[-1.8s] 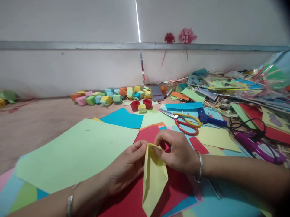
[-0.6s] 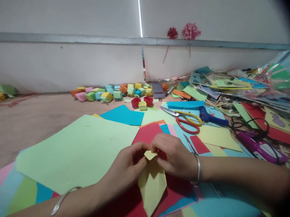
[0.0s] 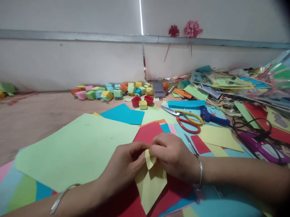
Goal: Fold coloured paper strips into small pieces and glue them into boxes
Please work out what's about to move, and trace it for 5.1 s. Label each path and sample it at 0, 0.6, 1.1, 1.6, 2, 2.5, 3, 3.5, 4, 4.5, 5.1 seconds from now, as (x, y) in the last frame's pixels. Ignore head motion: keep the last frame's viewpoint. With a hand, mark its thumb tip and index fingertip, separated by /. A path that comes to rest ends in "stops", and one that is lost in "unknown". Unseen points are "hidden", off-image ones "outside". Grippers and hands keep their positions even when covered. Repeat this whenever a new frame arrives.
yellow folded paper box: (151, 181) (151, 175) (148, 174) (148, 178) (145, 179) (151, 185) (148, 182) (144, 179) (144, 138) (157, 120) (149, 131)
left hand: (149, 154)/(156, 154) (148, 152)/(152, 152) (146, 151)/(148, 154) (146, 154)/(152, 148) (151, 139)/(162, 151) (153, 142)/(171, 175) (156, 142)/(169, 177) (152, 141)/(169, 172) (144, 133)/(162, 150) (151, 138)/(145, 148) (148, 148)/(149, 153)
right hand: (154, 148)/(156, 157) (153, 154)/(153, 157) (153, 147)/(153, 153) (155, 150)/(156, 158) (154, 148)/(157, 156) (153, 153)/(156, 157) (152, 155)/(155, 154) (153, 153)/(157, 156) (158, 137)/(158, 146) (160, 133)/(150, 138) (154, 144)/(153, 154)

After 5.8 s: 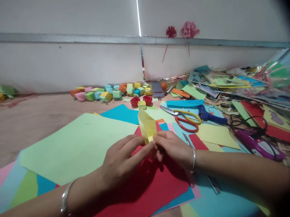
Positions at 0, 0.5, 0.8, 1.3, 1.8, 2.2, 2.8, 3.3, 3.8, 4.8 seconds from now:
yellow folded paper box: (147, 127) (141, 133) (145, 128) (142, 130) (138, 135) (139, 134) (138, 149) (145, 126) (144, 129) (136, 132)
left hand: (144, 148)/(153, 145) (144, 156)/(151, 154) (146, 153)/(149, 150) (144, 153)/(147, 150) (141, 151)/(144, 156) (140, 149)/(147, 150) (120, 119)/(127, 125) (150, 138)/(155, 137) (149, 143)/(154, 141) (151, 143)/(155, 136)
right hand: (152, 139)/(151, 147) (152, 139)/(144, 142) (153, 136)/(148, 139) (154, 139)/(146, 138) (152, 142)/(146, 143) (158, 139)/(151, 137) (162, 143)/(152, 152) (152, 138)/(149, 140) (150, 142)/(148, 144) (149, 140)/(147, 142)

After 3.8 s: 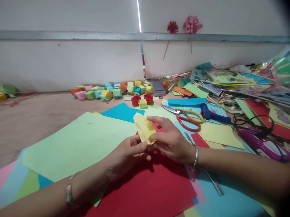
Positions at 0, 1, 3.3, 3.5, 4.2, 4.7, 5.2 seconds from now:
yellow folded paper box: (145, 129) (136, 131) (141, 130) (142, 130) (144, 144) (151, 154) (152, 139)
left hand: (151, 143)/(156, 140) (153, 143)/(156, 135) (149, 145)/(150, 137) (149, 148)/(150, 137) (146, 143)/(147, 139) (148, 150)/(155, 148) (152, 148)/(146, 139)

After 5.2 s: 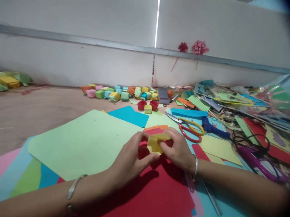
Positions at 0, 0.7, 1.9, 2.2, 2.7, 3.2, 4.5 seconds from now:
yellow folded paper box: (157, 143) (158, 145) (161, 149) (161, 151) (160, 151) (158, 152) (160, 163)
left hand: (156, 152)/(151, 143) (154, 156)/(153, 147) (159, 149)/(153, 149) (157, 146)/(154, 144) (157, 143)/(152, 147) (156, 142)/(154, 147) (161, 157)/(161, 152)
right hand: (163, 141)/(163, 144) (164, 142)/(162, 146) (159, 144)/(159, 145) (157, 145)/(158, 147) (160, 146)/(162, 147) (166, 142)/(162, 143) (162, 155)/(163, 160)

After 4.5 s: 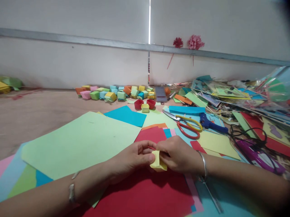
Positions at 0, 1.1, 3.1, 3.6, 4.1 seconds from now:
yellow folded paper box: (158, 162) (152, 147) hidden (153, 111) (153, 111)
small blue paper sheet: (136, 119) (136, 119) (138, 112) (169, 151) (170, 169)
left hand: (158, 157)/(159, 151) (153, 150)/(161, 148) (162, 207)/(163, 203) (147, 140)/(140, 132) (154, 163)/(157, 164)
right hand: (160, 154)/(162, 159) (160, 138)/(150, 128) (157, 109)/(157, 111) (191, 158)/(195, 161) (188, 158)/(188, 164)

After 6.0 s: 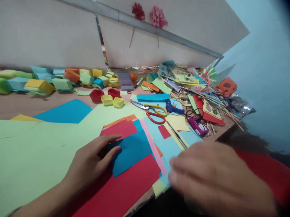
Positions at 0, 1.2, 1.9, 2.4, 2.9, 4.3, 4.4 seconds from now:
small blue paper sheet: (130, 152) (129, 152) (131, 153) (132, 153) (132, 153) (107, 127) (110, 127)
left hand: (118, 147)/(119, 139) (116, 145)/(119, 134) (108, 160)/(115, 166) (115, 162)/(118, 167) (118, 160)/(116, 170) (103, 127)/(100, 133) (105, 129)/(102, 136)
right hand: (186, 174)/(169, 161) (138, 144)/(133, 135) (142, 141)/(144, 144) (142, 144)/(147, 146) (142, 146)/(147, 149) (109, 146)/(105, 137) (113, 137)/(111, 138)

